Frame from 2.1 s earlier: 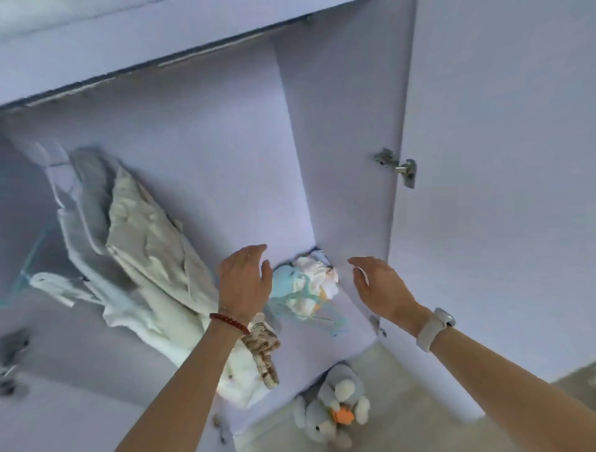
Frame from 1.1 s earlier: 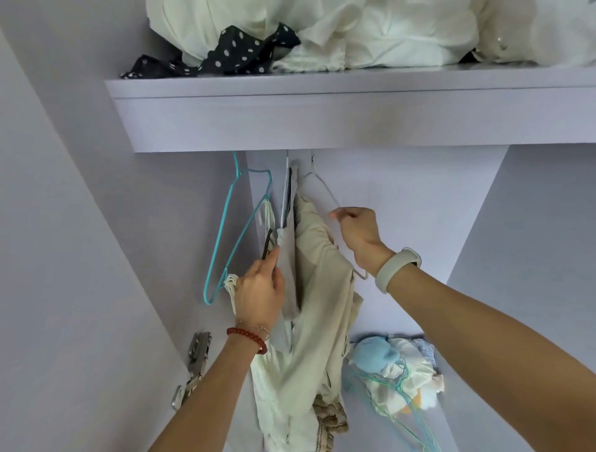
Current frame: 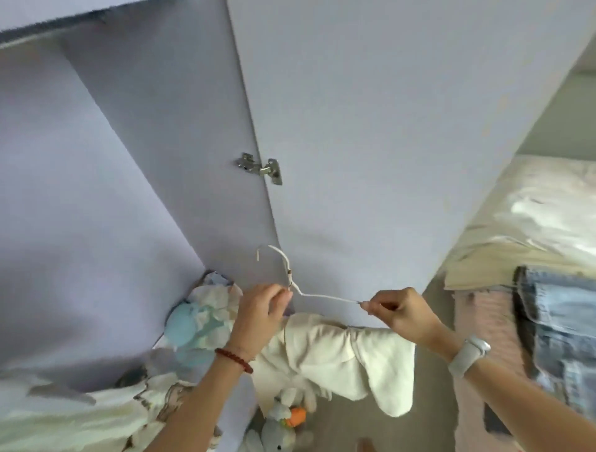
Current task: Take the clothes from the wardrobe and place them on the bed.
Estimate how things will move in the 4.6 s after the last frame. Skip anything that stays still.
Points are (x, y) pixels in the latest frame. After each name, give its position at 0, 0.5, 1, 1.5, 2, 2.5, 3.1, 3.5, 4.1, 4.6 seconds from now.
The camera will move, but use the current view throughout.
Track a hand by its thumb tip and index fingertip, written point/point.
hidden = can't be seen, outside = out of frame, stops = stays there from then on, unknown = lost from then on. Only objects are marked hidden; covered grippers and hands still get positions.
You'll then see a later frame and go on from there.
beige trousers on a wire hanger: (335, 359) (478, 376) (585, 401) outside outside outside outside stops
left hand: (287, 290)/(283, 305) (555, 338)/(544, 340) outside outside outside outside outside (454, 299)/(446, 278) outside outside
right hand: (361, 303)/(372, 319) (594, 364)/(584, 360) outside outside outside outside outside (539, 315)/(526, 296) (135, 379)/(118, 363) outside

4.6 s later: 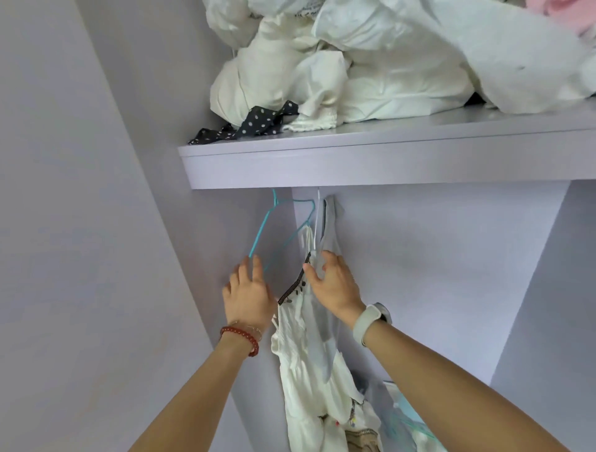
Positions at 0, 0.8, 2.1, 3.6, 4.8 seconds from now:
light blue dog-print T-shirt on a hanger: (326, 280) (351, 283) outside hidden hidden
left hand: (264, 283)/(252, 252) (269, 274)/(267, 257) outside unknown
right hand: (306, 264)/(319, 252) (354, 240)/(354, 244) unknown

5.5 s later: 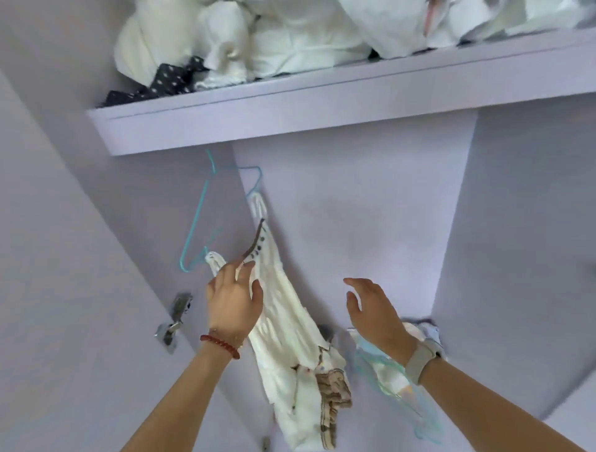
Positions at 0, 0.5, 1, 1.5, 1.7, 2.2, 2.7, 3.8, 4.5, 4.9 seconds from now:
white dress on a teal hanger: (289, 340) (284, 326) (285, 331) (301, 340) (321, 350) (383, 425) outside hidden hidden hidden
left hand: (253, 283)/(249, 264) (216, 238)/(208, 227) (231, 236)/(232, 229) (257, 259)/(251, 246) (283, 250)/(271, 227) (412, 307)/(410, 309) outside unknown
right hand: (349, 293)/(344, 279) (270, 241)/(263, 236) (227, 191)/(221, 190) (316, 212)/(318, 226) (373, 240)/(389, 258) outside unknown

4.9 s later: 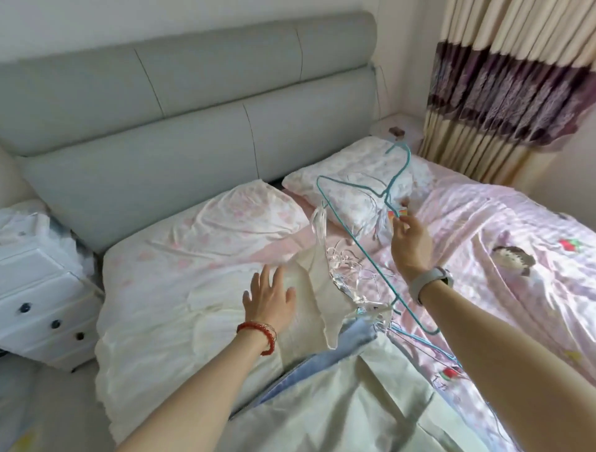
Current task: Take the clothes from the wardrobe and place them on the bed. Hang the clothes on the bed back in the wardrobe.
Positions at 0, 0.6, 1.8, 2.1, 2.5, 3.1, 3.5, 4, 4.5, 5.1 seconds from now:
white dress on a teal hanger: (237, 331) (210, 339) (205, 300) stops
left hand: (289, 284)/(279, 263) (319, 324)/(312, 309) outside outside outside outside outside unknown
right hand: (398, 218)/(398, 217) (409, 287)/(409, 280) outside unknown

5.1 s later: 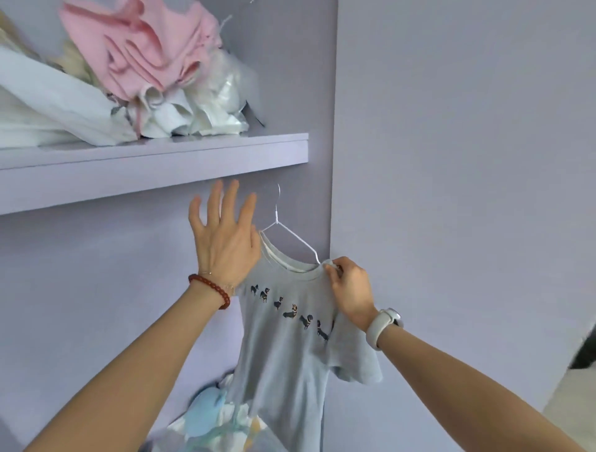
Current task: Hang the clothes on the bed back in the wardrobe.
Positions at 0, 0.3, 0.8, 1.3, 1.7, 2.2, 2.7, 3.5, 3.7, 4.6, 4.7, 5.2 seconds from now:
light blue dog-print T-shirt on a hanger: (289, 345) (276, 277) (263, 257) (267, 259) (258, 258) stops
left hand: (242, 228)/(246, 199) (211, 202)/(207, 163) (206, 201)/(206, 162) (220, 234)/(212, 197) (312, 379)/(314, 345) outside unknown
right hand: (329, 262)/(330, 271) (294, 226)/(294, 233) (275, 222)/(275, 226) (290, 242)/(290, 224) (385, 384)/(382, 356) outside unknown

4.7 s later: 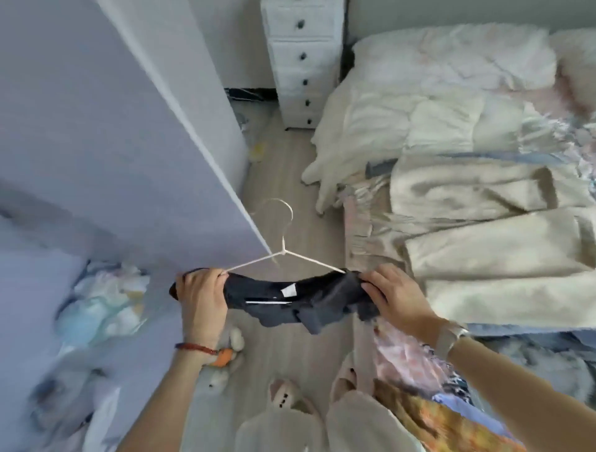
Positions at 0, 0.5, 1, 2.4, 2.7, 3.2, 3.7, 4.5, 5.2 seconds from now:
black polo shirt on a hanger: (293, 303) (19, 381) outside outside outside hidden hidden hidden hidden
grey frayed denim top on a hanger: (545, 363) (545, 363) (545, 363) (545, 363) (545, 363) (545, 363) (486, 387) (467, 371) (502, 384)
left hand: (215, 284)/(223, 283) outside outside outside (195, 275)/(193, 248) (464, 348)/(480, 325) (586, 372)/outside outside outside
right hand: (361, 279)/(362, 280) (56, 296)/(77, 298) outside (27, 231)/(14, 206) (277, 282)/(278, 258) outside/(587, 437) outside outside outside

